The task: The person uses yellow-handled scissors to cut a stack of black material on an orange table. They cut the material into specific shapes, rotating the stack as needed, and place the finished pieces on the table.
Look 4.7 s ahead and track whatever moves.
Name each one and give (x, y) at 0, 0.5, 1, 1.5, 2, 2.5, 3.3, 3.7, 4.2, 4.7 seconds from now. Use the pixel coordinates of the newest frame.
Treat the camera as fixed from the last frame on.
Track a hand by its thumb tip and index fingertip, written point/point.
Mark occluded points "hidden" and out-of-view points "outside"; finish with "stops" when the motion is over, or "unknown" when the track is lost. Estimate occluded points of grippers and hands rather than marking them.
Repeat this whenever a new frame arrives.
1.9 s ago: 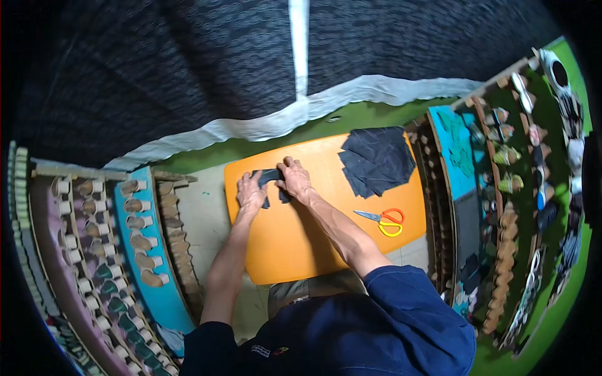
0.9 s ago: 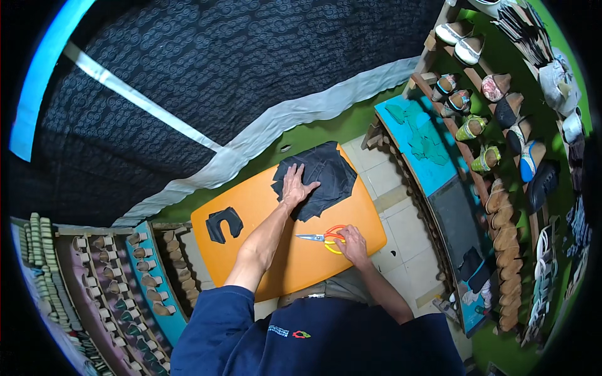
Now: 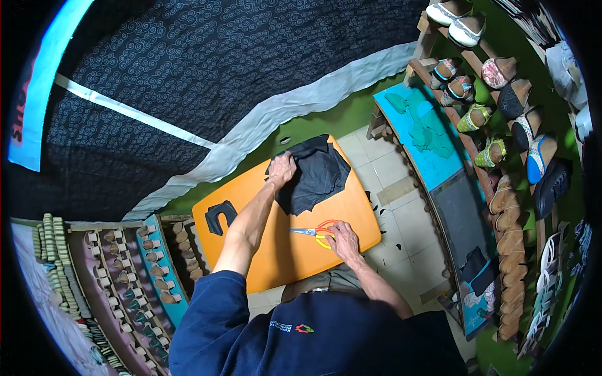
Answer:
yellow and orange-handled scissors: (317, 233) (317, 232) (320, 234) (346, 254) (350, 246) (331, 250) (310, 295) (302, 288) (297, 281) (296, 278)
black fabric piece with traced outline: (309, 173) (314, 168) (315, 178) (315, 178) (310, 183) (271, 238) (279, 239) (267, 244) (278, 245) (278, 245)
left hand: (292, 157)/(290, 157) (320, 192)/(307, 190) (321, 185)/(301, 166) (307, 207)/(283, 201) (296, 200)/(284, 194) (279, 264)/(273, 262) (276, 267)/(273, 254) (277, 262)/(270, 255) (291, 259)/(285, 253) (293, 261)/(285, 254)
right hand: (328, 236)/(331, 229) (329, 238)/(332, 227) (334, 246)/(332, 231) (356, 264)/(362, 253) (350, 256)/(363, 247) (333, 257)/(344, 249) (312, 302)/(328, 300) (302, 294)/(319, 293) (296, 280)/(307, 290) (294, 279)/(307, 288)

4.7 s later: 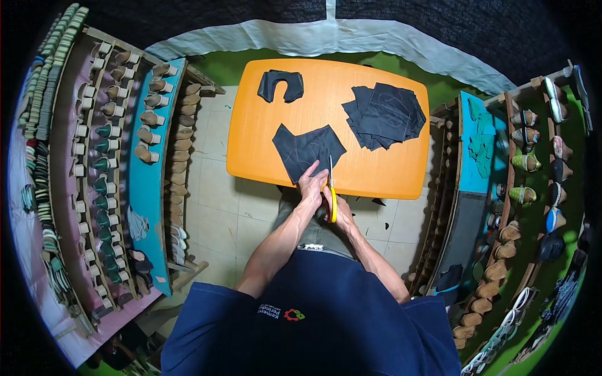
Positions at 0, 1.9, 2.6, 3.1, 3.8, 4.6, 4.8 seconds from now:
left hand: (325, 172)/(318, 161) (325, 180)/(320, 169) (321, 176)/(312, 166) (314, 173)/(305, 161) stops

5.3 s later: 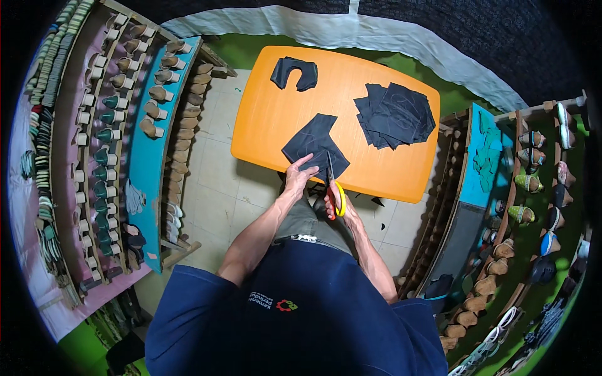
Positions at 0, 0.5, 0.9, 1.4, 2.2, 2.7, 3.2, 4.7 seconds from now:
black fabric piece with traced outline: (314, 149) (315, 149) (315, 148) (316, 144) (319, 147) (325, 150) (331, 153) (328, 157)
right hand: (333, 180)/(328, 200) (335, 180)/(329, 199) (333, 180)/(331, 199) (330, 181)/(331, 201) (332, 174)/(326, 192) (333, 181)/(330, 200) (334, 182)/(329, 201) (329, 188)/(339, 204)

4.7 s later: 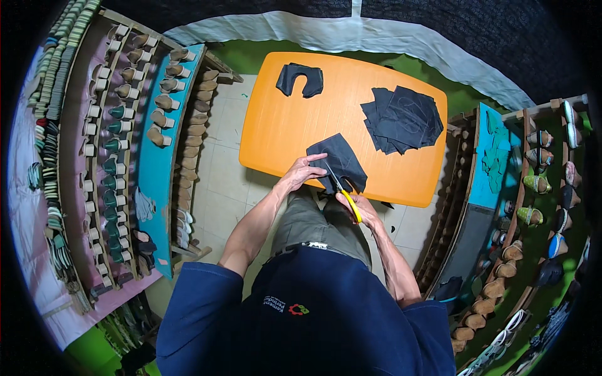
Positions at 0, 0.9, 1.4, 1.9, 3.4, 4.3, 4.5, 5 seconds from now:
black fabric piece with traced outline: (336, 164) (335, 165) (337, 163) (334, 165) (327, 159) stops

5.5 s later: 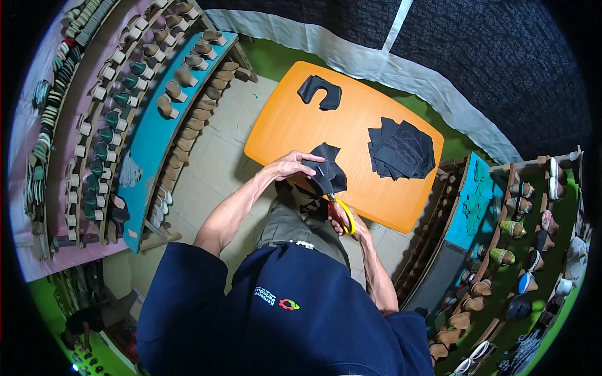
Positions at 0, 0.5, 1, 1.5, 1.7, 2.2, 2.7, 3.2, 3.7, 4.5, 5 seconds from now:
black fabric piece with traced outline: (325, 169) (325, 169) (324, 166) (326, 160) (325, 160) (324, 153) (324, 158) (320, 157) (321, 160) stops
left hand: (313, 175)/(323, 162) (316, 177)/(327, 162) (318, 170)/(328, 157) (322, 168)/(328, 151) (323, 169)/(326, 152) (319, 172)/(329, 154) (321, 172)/(328, 151) (320, 169)/(324, 149) stops

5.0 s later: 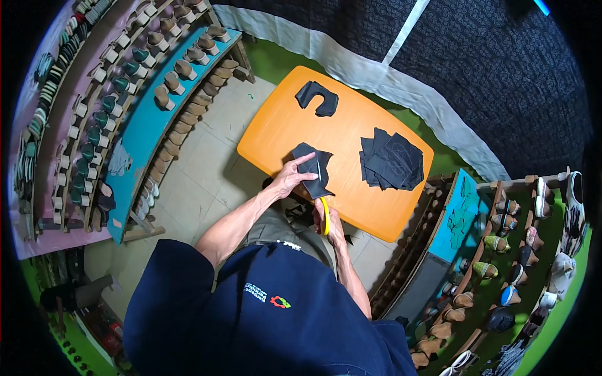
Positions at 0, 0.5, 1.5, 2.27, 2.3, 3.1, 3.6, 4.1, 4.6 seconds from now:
yellow and orange-handled scissors: (322, 196) (323, 196) (332, 203) (338, 198) (337, 198) (338, 184) (335, 181) stops
black fabric piece with traced outline: (312, 169) (314, 167) (331, 166) (343, 163) (341, 163) (332, 149) (327, 144) stops
left hand: (316, 177)/(316, 154) (314, 172)/(319, 149) (326, 154)/(351, 134) (328, 165)/(332, 159) (328, 165)/(332, 157) (337, 155)/(335, 139) (331, 152)/(331, 135) stops
right hand: (316, 200)/(317, 215) (322, 202)/(316, 218) (335, 211)/(318, 216) (334, 202)/(328, 215) (334, 202)/(327, 216) (331, 187)/(323, 196) (329, 186)/(325, 199) (331, 188)/(331, 202) (333, 186)/(325, 197)

